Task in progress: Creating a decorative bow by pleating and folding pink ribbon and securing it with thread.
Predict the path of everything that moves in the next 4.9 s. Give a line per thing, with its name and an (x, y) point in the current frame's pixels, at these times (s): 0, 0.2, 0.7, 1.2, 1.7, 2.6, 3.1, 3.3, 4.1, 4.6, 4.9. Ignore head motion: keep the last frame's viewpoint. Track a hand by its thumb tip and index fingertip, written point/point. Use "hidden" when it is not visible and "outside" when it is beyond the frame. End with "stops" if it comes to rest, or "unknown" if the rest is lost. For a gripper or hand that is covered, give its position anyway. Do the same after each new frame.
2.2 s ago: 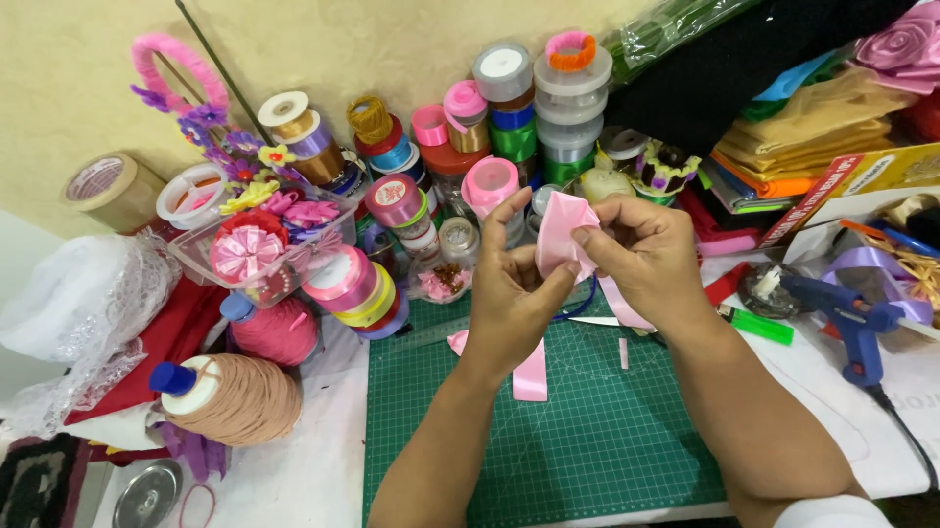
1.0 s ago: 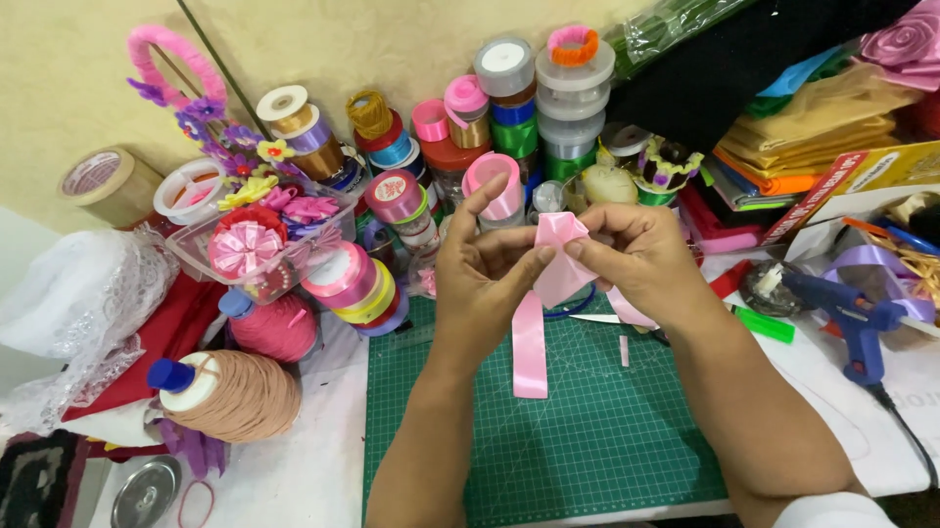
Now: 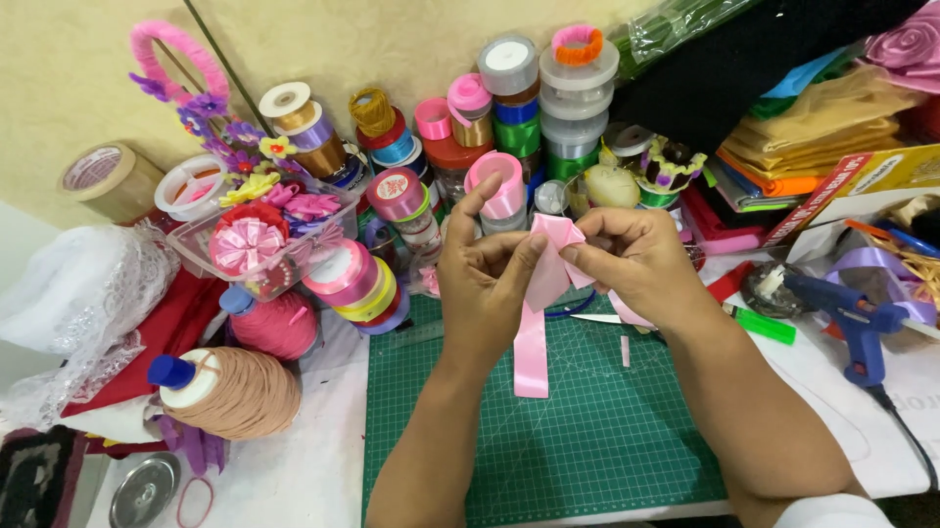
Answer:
left hand: (540, 236)/(493, 174) (535, 234)/(492, 176) (548, 230)/(466, 175) (546, 229)/(467, 185) (542, 231)/(468, 198) (570, 234)/(490, 172) (571, 243)/(478, 165) (556, 234)/(455, 168) (552, 233)/(447, 167) (551, 232)/(452, 167) (552, 239)/(459, 165)

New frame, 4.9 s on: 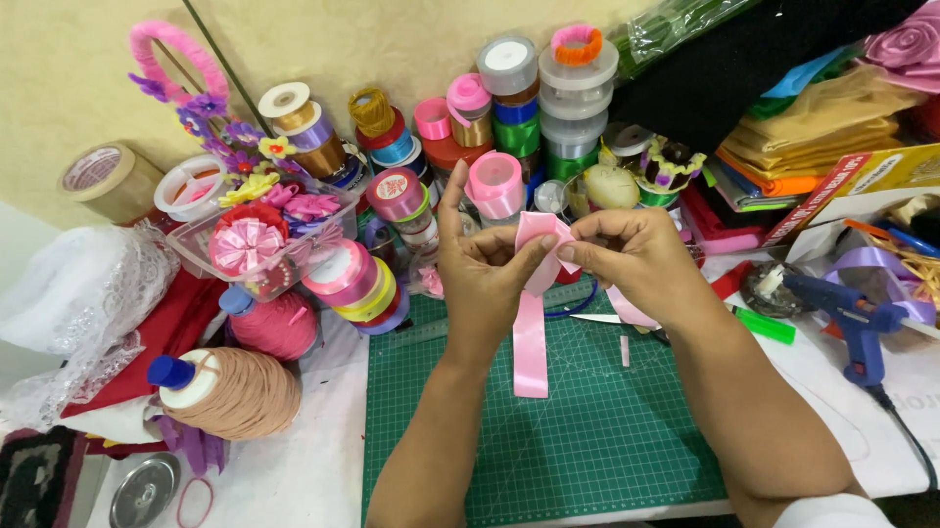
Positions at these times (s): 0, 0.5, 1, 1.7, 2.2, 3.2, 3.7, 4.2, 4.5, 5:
folded pink satin ribbon piece: (543, 246) (544, 245) (552, 247) (553, 250) (535, 236) (541, 225) (533, 225) (529, 233) (525, 230) (520, 225)
left hand: (552, 239)/(459, 166) (550, 236)/(470, 172) (560, 238)/(491, 178) (553, 245)/(464, 170) (523, 228)/(436, 175) (534, 231)/(447, 179) (536, 229)/(444, 176) (518, 228)/(427, 177) (512, 223)/(418, 177) (507, 222)/(411, 179)
right hand: (564, 255)/(564, 247) (555, 249)/(554, 245) (564, 248)/(557, 244) (567, 255)/(561, 245) (554, 257)/(571, 200) (538, 246)/(538, 260) (537, 253)/(541, 253) (543, 245)/(542, 252) (552, 238)/(547, 237) (545, 251)/(538, 234)

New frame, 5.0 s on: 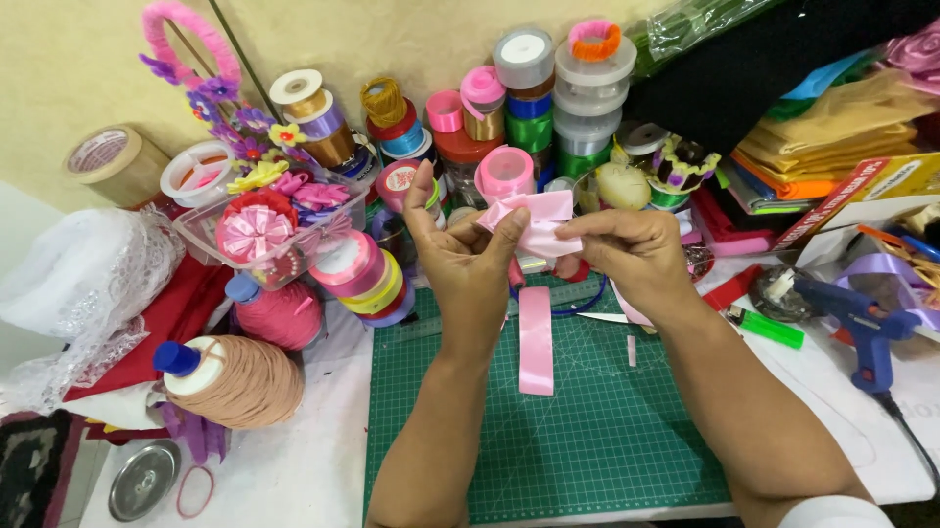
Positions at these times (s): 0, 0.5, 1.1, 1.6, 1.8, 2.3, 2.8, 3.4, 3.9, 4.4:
folded pink satin ribbon piece: (535, 221) (549, 228) (553, 221) (563, 223) (565, 222) (568, 222) (576, 227) stops
left hand: (522, 218)/(425, 172) (536, 224)/(443, 175) (546, 225)/(451, 179) (559, 225)/(485, 176) (562, 228)/(492, 176) (569, 230)/(498, 174) (581, 234)/(508, 176) (585, 234)/(509, 172) (565, 232)/(486, 161) (567, 230)/(486, 163)
right hand: (559, 249)/(552, 232) (538, 264)/(541, 244) (551, 247)/(551, 239) (558, 236)/(560, 232) (560, 235)/(565, 233) (565, 232)/(570, 229) (570, 232)/(593, 171) (580, 232)/(598, 183) stops

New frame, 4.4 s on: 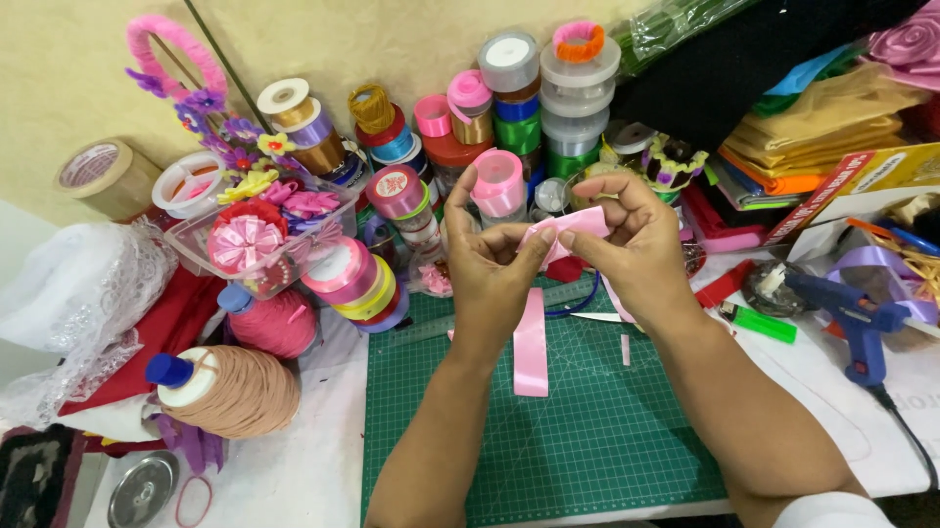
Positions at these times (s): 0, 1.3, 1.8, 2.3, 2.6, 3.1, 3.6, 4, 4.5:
left hand: (552, 231)/(471, 167) (549, 232)/(451, 172) (550, 236)/(456, 174) (549, 234)/(456, 171) (549, 233)/(457, 170) (553, 237)/(468, 172) (557, 247)/(478, 173) (555, 241)/(476, 169) (546, 237)/(469, 168)
right hand: (562, 235)/(578, 188) (567, 223)/(584, 194) (576, 216)/(593, 190) (575, 219)/(592, 192) (574, 219)/(589, 192) (568, 233)/(581, 194) (566, 244)/(574, 206) (563, 237)/(575, 202) (563, 235)/(573, 202)

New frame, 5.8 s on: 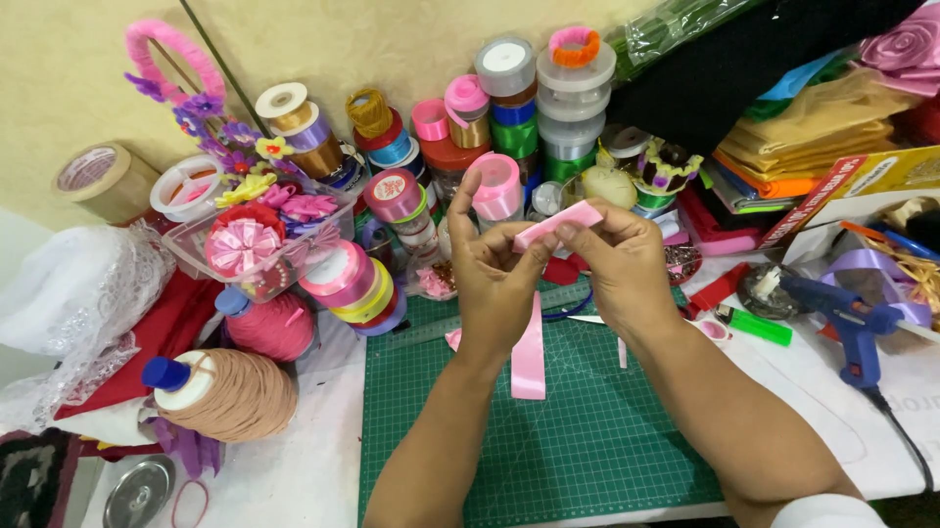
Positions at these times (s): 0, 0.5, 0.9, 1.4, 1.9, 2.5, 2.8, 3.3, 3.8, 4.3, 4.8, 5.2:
folded pink satin ribbon piece: (558, 224) (582, 226) (553, 254) (533, 256) (522, 252) (529, 254) (530, 254) (531, 246) (540, 238) (547, 237) (546, 244) (544, 245)
left hand: (557, 236)/(471, 171) (526, 234)/(479, 175) (526, 241)/(486, 181) (530, 251)/(465, 175) (523, 246)/(451, 170) (527, 246)/(462, 174) (529, 247)/(466, 174) (520, 246)/(471, 175) (519, 241)/(480, 173) (526, 248)/(484, 170) (544, 255)/(486, 170) (542, 245)/(471, 164)
right hand: (551, 225)/(554, 225) (574, 220)/(578, 219) (556, 258)/(557, 279) (538, 255)/(544, 281) (525, 262)/(524, 262) (528, 276)/(531, 275) (528, 274)/(531, 278) (528, 259)/(528, 256) (532, 244)/(535, 245) (534, 248)/(554, 236) (534, 261)/(556, 233) (540, 255)/(551, 227)

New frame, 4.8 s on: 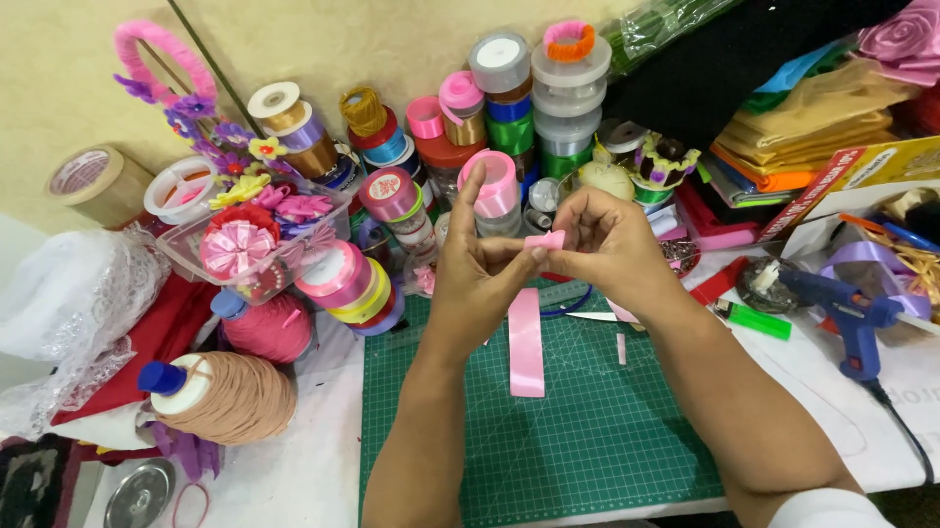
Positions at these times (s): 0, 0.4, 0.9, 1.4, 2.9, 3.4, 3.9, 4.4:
folded pink satin ribbon piece: (543, 243) (541, 244) (541, 243) (545, 243) (561, 229) (539, 277) (531, 267) (524, 228)
left hand: (541, 254)/(481, 169) (539, 244)/(466, 163) (538, 241)/(462, 162) (542, 241)/(461, 159) (579, 284)/(466, 162) (536, 273)/(487, 177) (540, 274)/(475, 174) (531, 228)/(451, 175)
right hand: (532, 260)/(553, 231) (538, 254)/(548, 226) (546, 233)/(548, 224) (547, 232)/(547, 214) (575, 242)/(586, 233) (557, 282)/(555, 307) (553, 267)/(546, 295) (545, 239)/(538, 231)

